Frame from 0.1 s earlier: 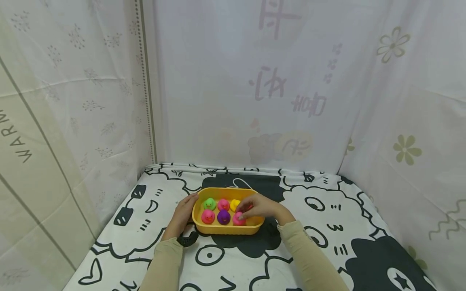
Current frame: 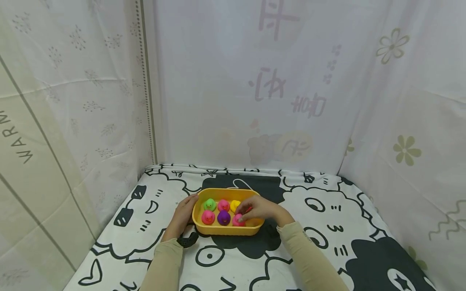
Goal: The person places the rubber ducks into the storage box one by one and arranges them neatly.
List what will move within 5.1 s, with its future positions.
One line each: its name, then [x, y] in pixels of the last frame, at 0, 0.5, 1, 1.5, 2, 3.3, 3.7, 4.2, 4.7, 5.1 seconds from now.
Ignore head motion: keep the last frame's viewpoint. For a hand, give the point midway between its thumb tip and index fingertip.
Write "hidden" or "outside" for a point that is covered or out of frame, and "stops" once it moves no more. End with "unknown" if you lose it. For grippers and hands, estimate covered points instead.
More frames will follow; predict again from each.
right hand: [232, 219] [230, 219] [230, 220] [230, 221] [230, 220] [241, 211] [261, 210] [281, 217] [285, 224] [287, 228]

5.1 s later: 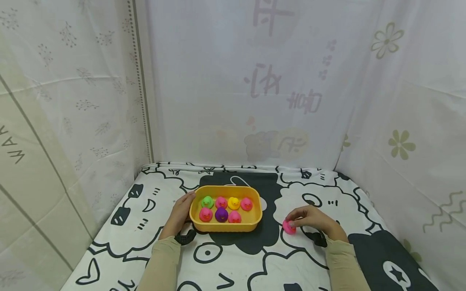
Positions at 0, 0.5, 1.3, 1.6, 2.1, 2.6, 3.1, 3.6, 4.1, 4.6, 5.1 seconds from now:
pink rubber duck: [289, 226] [289, 224] [288, 218] [286, 215] [279, 209] [270, 204] [255, 205] [250, 212] [248, 213] [249, 216] [249, 218]
right hand: [284, 224] [285, 224] [286, 215] [283, 211] [276, 205] [267, 202] [251, 203] [243, 210] [240, 213] [240, 216] [241, 218]

